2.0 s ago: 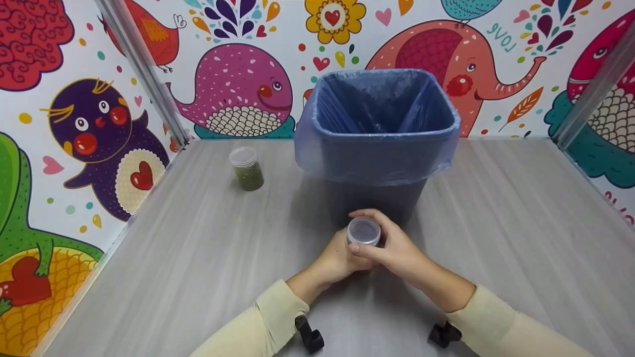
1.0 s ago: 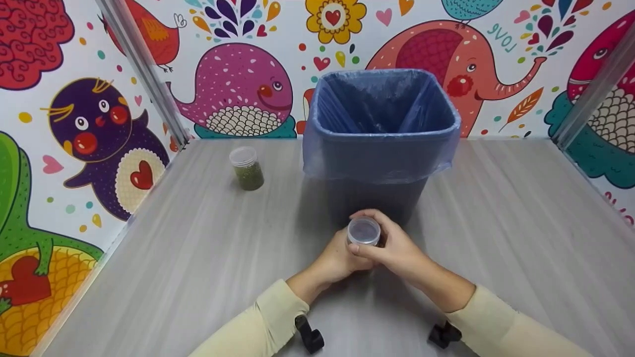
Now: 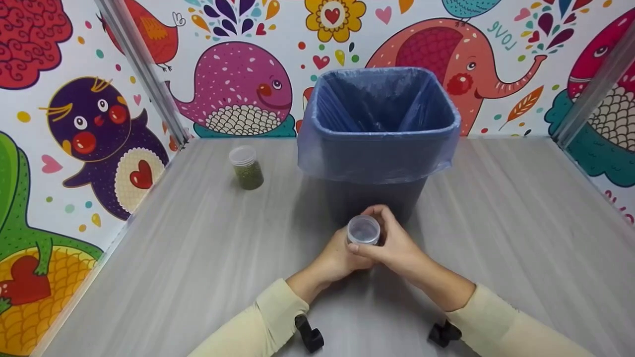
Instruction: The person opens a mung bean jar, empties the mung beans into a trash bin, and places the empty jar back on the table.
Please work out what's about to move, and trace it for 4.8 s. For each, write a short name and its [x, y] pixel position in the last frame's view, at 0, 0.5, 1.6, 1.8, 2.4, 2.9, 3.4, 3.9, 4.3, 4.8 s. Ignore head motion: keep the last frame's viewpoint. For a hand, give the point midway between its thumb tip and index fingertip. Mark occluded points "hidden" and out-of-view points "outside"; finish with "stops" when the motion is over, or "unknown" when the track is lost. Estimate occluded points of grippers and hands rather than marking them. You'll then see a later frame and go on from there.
clear round jar lid: [363, 229] [364, 230] [364, 229] [364, 229] [368, 222] [380, 212] [388, 210] [403, 225] [428, 225] [460, 219]
right hand: [355, 235] [349, 238] [360, 237] [360, 237] [363, 229] [374, 220] [381, 218] [395, 232] [421, 236] [457, 224]

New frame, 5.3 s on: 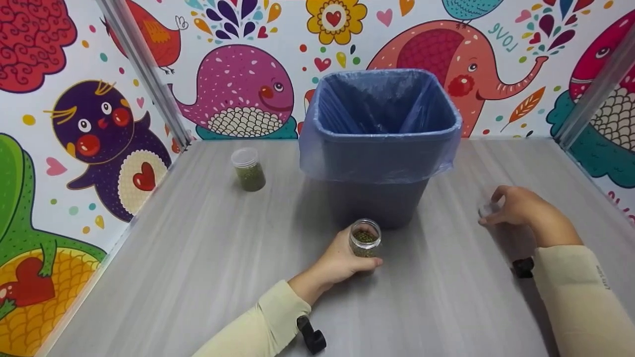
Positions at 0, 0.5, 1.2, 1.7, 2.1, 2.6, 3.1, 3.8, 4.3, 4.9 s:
clear plastic mung bean jar: [365, 241] [364, 241] [365, 241] [364, 241] [364, 241] [364, 241] [364, 240] [357, 235] [355, 222] [323, 202]
left hand: [379, 254] [380, 255] [380, 255] [380, 255] [378, 254] [379, 253] [379, 252] [372, 247] [370, 227] [342, 200]
right hand: [486, 217] [494, 217] [494, 217] [496, 170] [487, 136] [422, 131] [401, 147] [409, 154] stops

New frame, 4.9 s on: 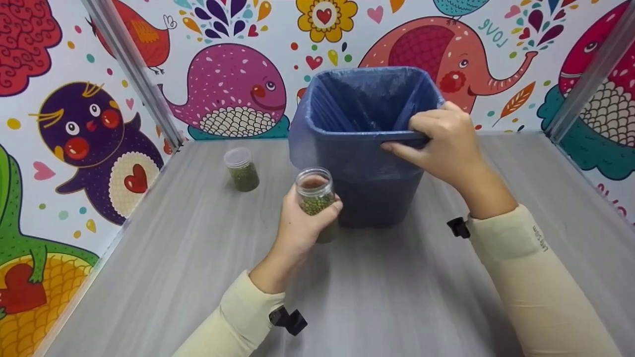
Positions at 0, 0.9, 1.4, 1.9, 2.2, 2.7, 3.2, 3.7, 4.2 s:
clear plastic mung bean jar: [316, 201] [267, 123] [283, 81] [304, 80] [305, 81] [308, 83] stops
left hand: [335, 199] [283, 114] [298, 81] [316, 80] [317, 83] [321, 89] stops

